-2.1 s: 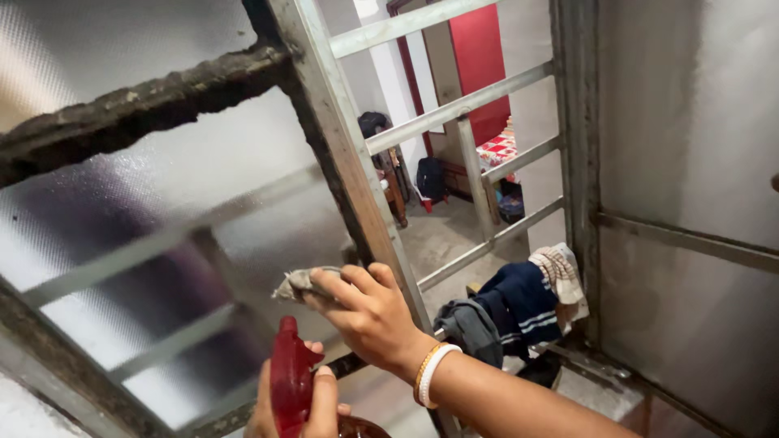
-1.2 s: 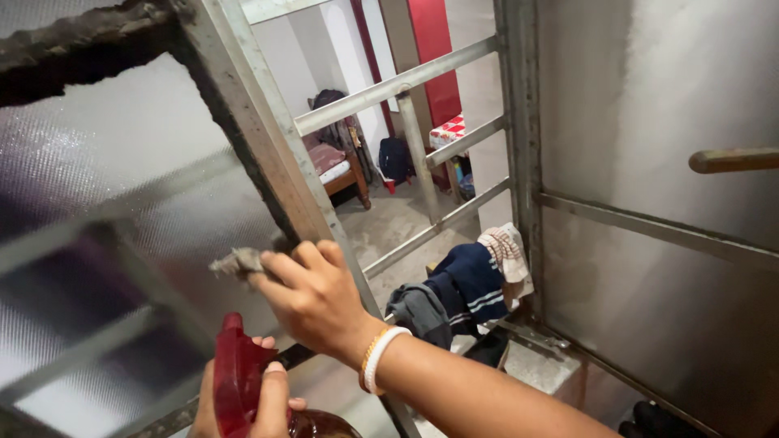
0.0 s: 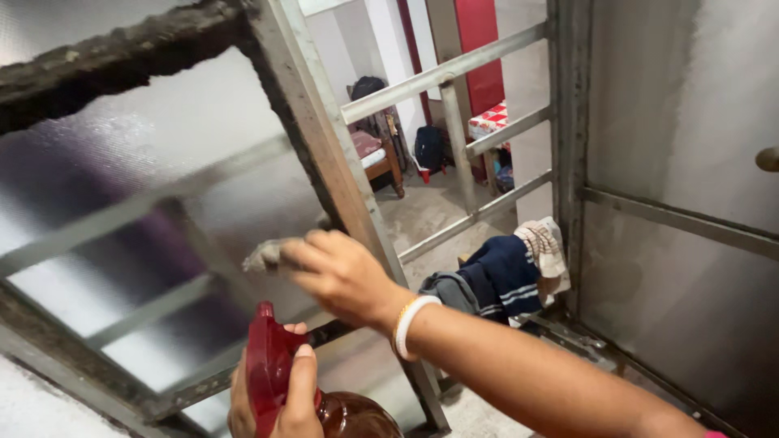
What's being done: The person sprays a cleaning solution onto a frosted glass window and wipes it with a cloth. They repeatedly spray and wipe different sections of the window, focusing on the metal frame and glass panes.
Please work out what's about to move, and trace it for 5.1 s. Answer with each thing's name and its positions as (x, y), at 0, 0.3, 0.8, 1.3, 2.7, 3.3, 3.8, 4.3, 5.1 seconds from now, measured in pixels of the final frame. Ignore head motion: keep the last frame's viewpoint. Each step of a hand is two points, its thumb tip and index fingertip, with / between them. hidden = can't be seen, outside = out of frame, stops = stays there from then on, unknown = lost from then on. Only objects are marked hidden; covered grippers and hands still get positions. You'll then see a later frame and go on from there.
amber spray bottle with red trigger head: (304, 395) (304, 390) (323, 343) (329, 346) (398, 330) (418, 334) (429, 335) (443, 335) (418, 349)
small grey-beige cleaning cloth: (270, 257) (240, 179) (253, 248) (270, 256) (171, 112) (262, 170) (290, 159) (236, 78) (193, 149)
left hand: (305, 352)/(285, 326) (299, 343)/(270, 310) (315, 287)/(270, 246) (341, 290)/(324, 278) (233, 150)/(199, 95) (292, 207)/(296, 158) (322, 201)/(312, 151) (272, 129)/(254, 64) (243, 181)/(201, 136)
right hand: (301, 282)/(291, 273) (275, 213)/(249, 198) (335, 320)/(295, 255) (309, 350)/(324, 261) (362, 337)/(356, 258) (383, 340)/(377, 252) (395, 341)/(387, 255) (411, 341)/(397, 258) (375, 350)/(362, 270)

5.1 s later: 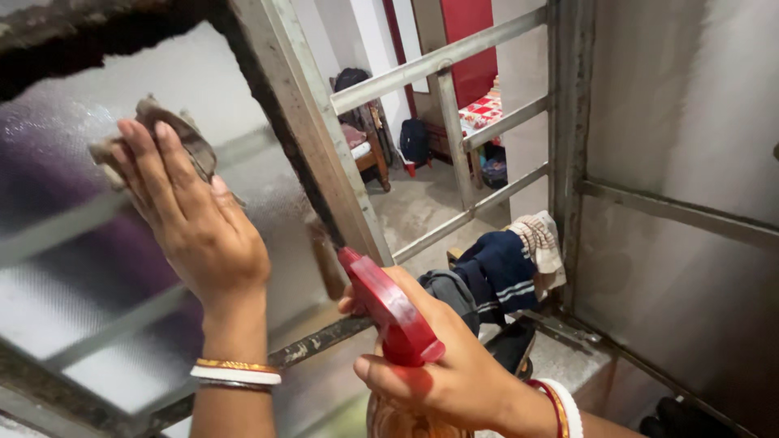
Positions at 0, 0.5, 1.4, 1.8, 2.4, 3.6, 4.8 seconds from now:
amber spray bottle with red trigger head: (408, 367) (408, 372) (422, 363) (417, 370) (406, 374) (367, 389) (388, 381)
small grey-beige cleaning cloth: (156, 148) (229, 249) (187, 121) (278, 214) (175, 162) (226, 307) (165, 328)
left hand: (214, 183)/(164, 134) (270, 262)/(225, 227) (239, 157)/(204, 102) (311, 243)/(299, 199) (232, 191)/(185, 143) (271, 312)/(225, 289) (205, 310)/(123, 338)
right hand: (362, 370)/(346, 281) (363, 374)/(349, 280) (386, 360)/(377, 285) (381, 369)/(371, 291) (368, 370)/(361, 282) (322, 387)/(315, 309) (353, 379)/(342, 309)

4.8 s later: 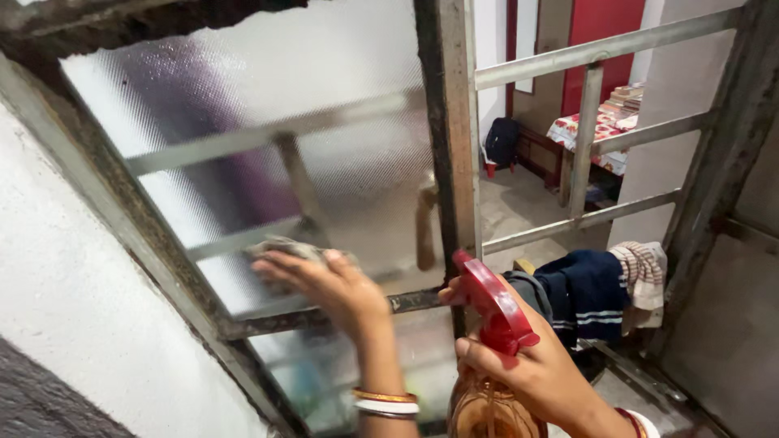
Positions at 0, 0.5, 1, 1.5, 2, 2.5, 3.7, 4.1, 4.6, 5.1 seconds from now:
amber spray bottle with red trigger head: (497, 359) (456, 376) (493, 368) (482, 380) (465, 382) (463, 373) (448, 381) (434, 385) (438, 382) (453, 377)
small grey-beige cleaning cloth: (292, 255) (282, 287) (327, 264) (282, 281) (253, 291) (260, 286) (292, 268) (220, 270) (275, 277) (273, 260)
left hand: (326, 249)/(259, 254) (303, 279)/(239, 289) (362, 270)/(295, 261) (312, 281)/(245, 287) (272, 282)/(209, 291) (279, 287)/(213, 291) (320, 270)/(258, 269) (241, 261)/(178, 266) (295, 279)/(237, 273) (296, 262)/(236, 260)
right hand: (463, 346)/(458, 279) (416, 370)/(400, 305) (460, 359)/(449, 285) (446, 369)/(435, 298) (422, 374)/(405, 306) (421, 366)/(408, 291) (415, 377)/(401, 300) (395, 381)/(381, 310) (399, 375)/(386, 295) (415, 370)/(401, 298)

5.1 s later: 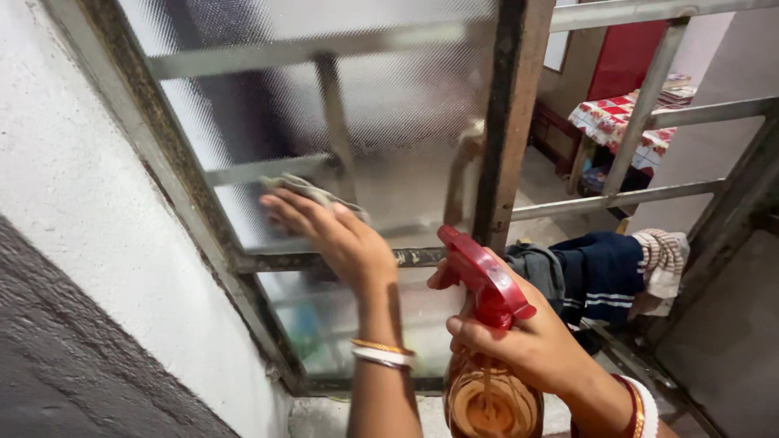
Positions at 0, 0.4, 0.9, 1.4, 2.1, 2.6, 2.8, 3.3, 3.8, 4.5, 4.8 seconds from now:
amber spray bottle with red trigger head: (493, 338) (492, 339) (489, 337) (487, 341) (499, 342) (512, 338) (517, 340) (512, 342) (520, 342) (498, 372) (473, 399)
small grey-beige cleaning cloth: (312, 198) (268, 182) (338, 214) (262, 171) (245, 165) (369, 192) (317, 122) (370, 184) (329, 106) (342, 36) (402, 162)
left hand: (334, 204)/(275, 192) (285, 187)/(222, 168) (362, 225)/(310, 200) (275, 172)/(214, 155) (264, 162)/(201, 148) (396, 206)/(353, 172) (345, 138)/(295, 99) (403, 210)/(373, 170) (371, 136)/(339, 86) (380, 81)/(358, 17) (421, 198)/(423, 145)
right hand: (455, 325)/(444, 253) (453, 324)/(446, 248) (452, 324)/(445, 251) (450, 328)/(440, 257) (463, 328)/(455, 262) (475, 322)/(468, 252) (480, 323)/(478, 248) (477, 327)/(470, 258) (484, 325)/(479, 255) (469, 368)/(458, 294) (458, 396)/(441, 351)

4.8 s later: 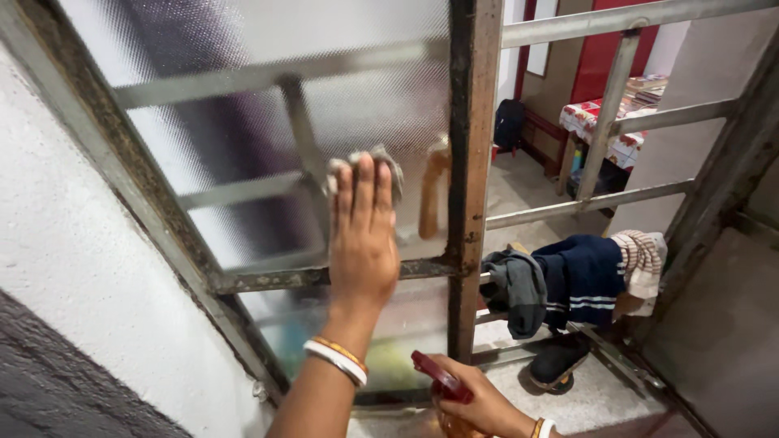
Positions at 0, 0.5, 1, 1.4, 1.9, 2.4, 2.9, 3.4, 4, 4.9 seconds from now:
amber spray bottle with red trigger head: (455, 408) (463, 414) (470, 417) (477, 418) (472, 417) (459, 416) (504, 383) (499, 396) stops
small grey-beige cleaning cloth: (365, 178) (317, 82) (373, 187) (364, 136) (376, 158) (388, 183) (370, 136) (407, 131) (416, 206) (392, 231)
left hand: (387, 211)/(384, 160) (358, 114)/(324, 61) (395, 219)/(388, 168) (381, 169)/(377, 115) (386, 198)/(393, 142) (404, 220)/(405, 169) (389, 175)/(390, 120) (394, 172)/(407, 109) (390, 244)/(397, 222) (394, 255)/(405, 227)
right hand: (441, 405)/(423, 360) (441, 415)/(436, 372) (466, 430)/(457, 382) (478, 434)/(463, 385) (477, 425)/(469, 399) (473, 419)/(458, 394) (520, 376)/(514, 361) (483, 260)/(492, 242) (419, 246)/(405, 220) (419, 251)/(415, 238)

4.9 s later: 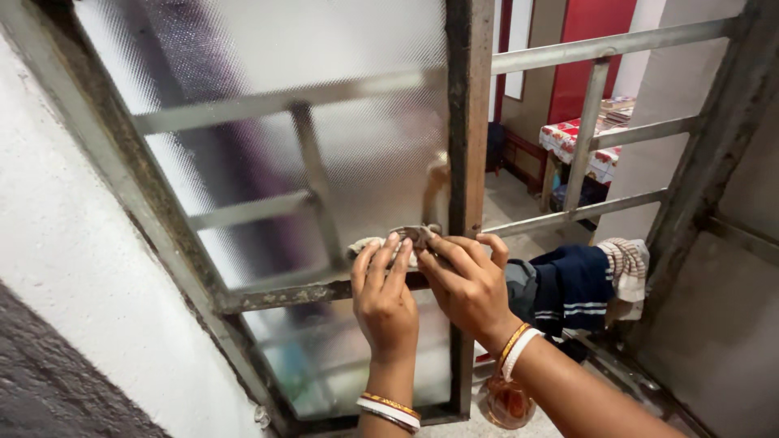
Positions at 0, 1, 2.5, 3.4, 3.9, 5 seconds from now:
small grey-beige cleaning cloth: (396, 245) (407, 244) (405, 241) (399, 257) (390, 172) (374, 221)
left hand: (399, 267)/(407, 239) (399, 263)/(411, 236) (396, 265)/(407, 238) (393, 275)/(393, 255) (396, 225)/(349, 194) (403, 242)/(346, 208)
right hand: (423, 262)/(418, 249) (426, 255)/(427, 245) (427, 254)/(427, 244) (409, 273)/(406, 249) (419, 193)/(398, 161) (401, 235)/(385, 212)

